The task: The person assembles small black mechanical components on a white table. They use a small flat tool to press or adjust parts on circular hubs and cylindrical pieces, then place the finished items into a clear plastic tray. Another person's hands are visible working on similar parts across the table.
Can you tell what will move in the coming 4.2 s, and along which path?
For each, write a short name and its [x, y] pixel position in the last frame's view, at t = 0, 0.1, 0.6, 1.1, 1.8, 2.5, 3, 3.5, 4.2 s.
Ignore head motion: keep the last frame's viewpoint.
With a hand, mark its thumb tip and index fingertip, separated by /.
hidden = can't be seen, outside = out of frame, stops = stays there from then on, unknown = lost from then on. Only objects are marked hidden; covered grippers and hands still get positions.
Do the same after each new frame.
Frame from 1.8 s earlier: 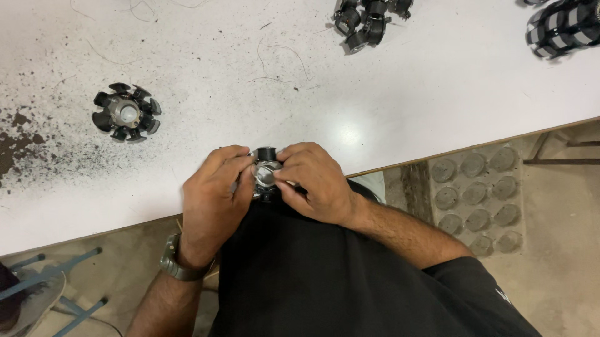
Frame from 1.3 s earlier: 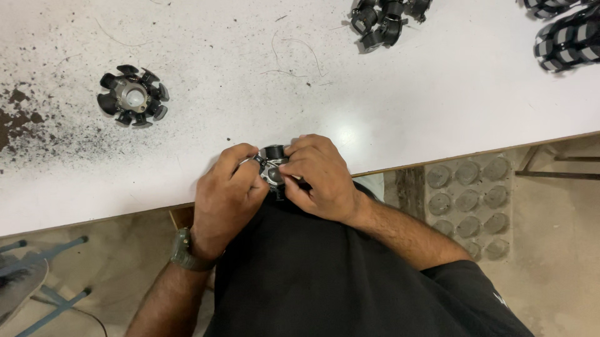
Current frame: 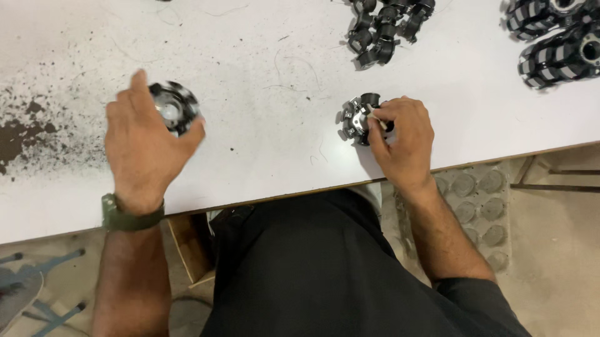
black stator hub with metal centre: [366, 119] [378, 112] [387, 100] [383, 103] stops
black stator hub with metal centre: [172, 109] [209, 124] [286, 154] [284, 166] [282, 163] [281, 162] [280, 167] [285, 169] [281, 172]
small flat blade tool: [379, 120] [389, 112] [387, 108] [313, 172] [308, 170] [293, 163] [310, 166] [297, 167] [288, 167]
left hand: [201, 122]/[134, 68] [228, 159]/[189, 80] [302, 180]/[306, 148] [284, 167]/[280, 159] [286, 166]/[284, 159] [281, 164]/[277, 161] [270, 156]/[269, 147] [275, 161]/[274, 151] [264, 169]/[265, 163]
right hand: [373, 120]/[379, 115] [383, 112]/[390, 107] [387, 107]/[392, 104] [304, 172]/[306, 163] [296, 168]/[301, 160] [293, 171]/[294, 163] [299, 163]/[302, 157] [298, 173]/[298, 165] [288, 176]/[290, 168]

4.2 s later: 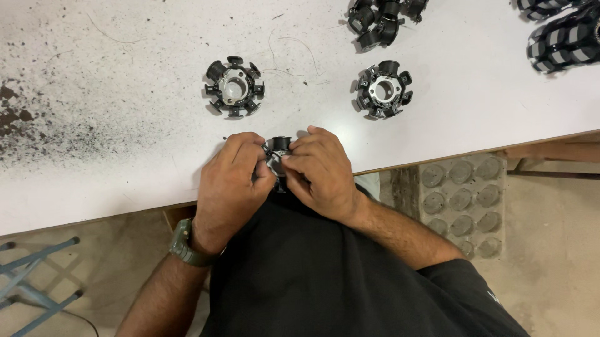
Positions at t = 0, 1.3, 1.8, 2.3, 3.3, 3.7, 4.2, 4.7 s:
black stator hub with metal centre: [277, 164] [383, 93] stops
black stator hub with metal centre: [234, 87] [270, 144] [265, 143] [268, 142] [264, 147] [263, 147] [264, 147] [269, 145]
small flat blade tool: [283, 159] [308, 136] [289, 147] [291, 144] [297, 146] [295, 153] [289, 151] [298, 151]
left hand: [258, 161]/[259, 155] [285, 156]/[272, 137] [262, 144]/[260, 133] [267, 140]/[262, 138] [256, 146]/[251, 119] [262, 147]/[261, 136] [265, 152]/[264, 143] [265, 144]/[259, 141]
right hand: [283, 168]/[286, 160] [309, 145]/[315, 134] [281, 148]/[280, 135] [281, 148]/[284, 136] [287, 145]/[289, 136] [285, 153]/[286, 144] [279, 154]/[282, 142] [287, 153]/[290, 143]

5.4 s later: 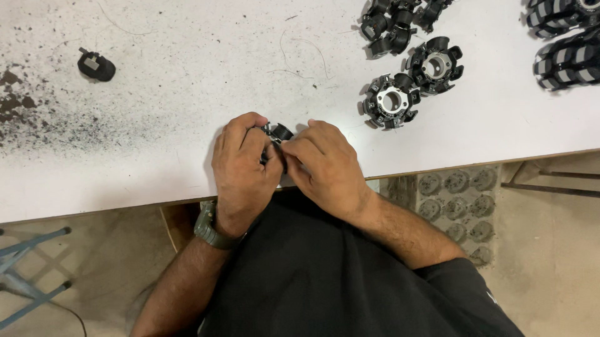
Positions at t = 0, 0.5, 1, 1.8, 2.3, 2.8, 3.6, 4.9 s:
black stator hub with metal centre: [275, 146] [269, 155] [273, 151] [284, 158] [282, 158] [305, 163] [294, 162] [456, 101]
small flat blade tool: [291, 148] [312, 150] [305, 151] [292, 149] hidden hidden outside [565, 105]
left hand: [269, 145]/[266, 146] [236, 142]/[226, 135] [261, 139]/[259, 131] [268, 148]/[267, 138] [266, 156]/[266, 148] [321, 179]/[298, 127] [314, 181]/[296, 130] [460, 129]/[480, 60]
right hand: [285, 154]/[286, 146] [302, 148]/[305, 140] [297, 151]/[300, 144] [292, 158]/[294, 150] [288, 166]/[293, 157] [396, 61]/[400, 50] outside [568, 115]/[573, 107]

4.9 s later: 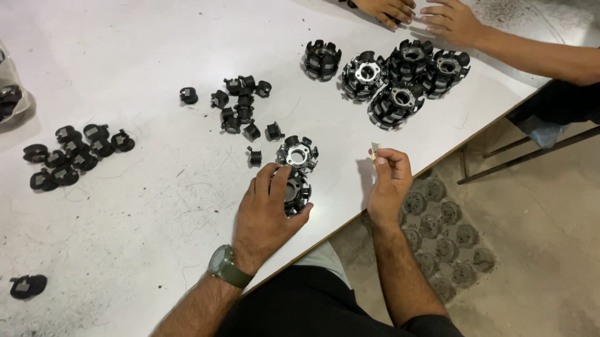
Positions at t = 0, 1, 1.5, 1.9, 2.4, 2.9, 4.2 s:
black stator hub with metal centre: [290, 192] [396, 97] hidden hidden hidden hidden hidden
stack of black stator hubs: [322, 60] [322, 60] [322, 60] [317, 58] [307, 31] [304, 42] [304, 42]
small black coil bobbin: [28, 286] [28, 286] [28, 286] [28, 286] [28, 286] [20, 292] [167, 255]
small black coil bobbin: hidden hidden hidden hidden outside hidden [177, 299]
small flat blade tool: [373, 153] hidden hidden hidden hidden [170, 255] [212, 271]
left hand: [309, 205]/[286, 163] [411, 116]/[409, 52] [305, 223]/[306, 167] [200, 292]/[189, 264] outside [31, 295]/outside [186, 304]/[171, 294]
right hand: [380, 158]/[379, 152] [410, 36]/[409, 25] [379, 41]/[369, 37] [316, 75]/[328, 42] [277, 42]/[304, 4] [189, 317]/[159, 269] [225, 307]/[216, 282]

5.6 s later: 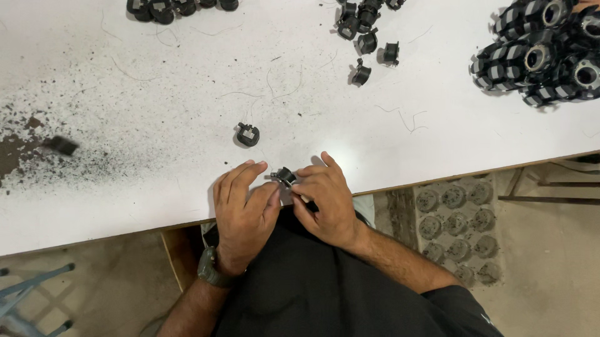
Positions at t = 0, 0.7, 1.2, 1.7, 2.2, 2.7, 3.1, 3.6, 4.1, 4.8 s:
small black coil bobbin: [247, 135] [247, 135] [247, 135] [247, 135] [247, 135] [247, 135] [247, 135] [247, 135] [247, 135] [273, 184]
small black coil bobbin: [285, 176] [284, 175] [280, 174] [281, 176] [284, 172] [286, 182] [285, 180] [287, 182] [291, 170] [345, 81]
small flat blade tool: [295, 190] [291, 187] [292, 190] [282, 184] [297, 156] [295, 162] [300, 159] [290, 190] [288, 179] [285, 164]
left hand: [276, 189]/[273, 185] [274, 189]/[275, 187] [272, 185]/[270, 179] [270, 189]/[269, 183] [274, 177]/[274, 169] [278, 187]/[279, 179] [272, 187]/[267, 188] [276, 192]/[269, 192] [273, 183]/[267, 183] [276, 193]/[268, 175]
right hand: [295, 197]/[296, 188] [290, 195]/[291, 189] [290, 197]/[292, 191] [286, 192]/[282, 190] [283, 188]/[289, 163] [285, 194]/[289, 172] [292, 194]/[293, 170] [291, 202]/[291, 194] [292, 187]/[290, 180] [276, 199]/[277, 172]

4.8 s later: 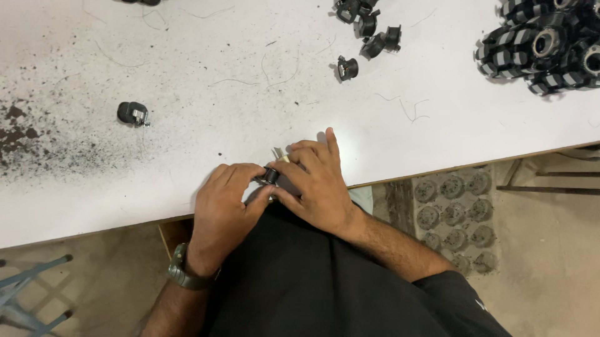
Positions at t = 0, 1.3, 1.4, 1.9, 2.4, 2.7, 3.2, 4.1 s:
small flat blade tool: [281, 155] [287, 193] [286, 194] [287, 193] [277, 189] [280, 193] [292, 155] [293, 179]
left hand: [272, 186]/[263, 168] [261, 194]/[259, 188] [260, 190]/[259, 187] [265, 185]/[262, 182] [262, 188]/[261, 183] [259, 190]/[256, 178] [259, 182]/[262, 174] [266, 183]/[261, 185]
right hand: [272, 192]/[273, 164] [283, 196]/[281, 188] [281, 195]/[279, 188] [281, 194]/[280, 189] [281, 194]/[277, 193] [281, 200]/[277, 203] [277, 189]/[284, 169] [287, 193]/[283, 187]

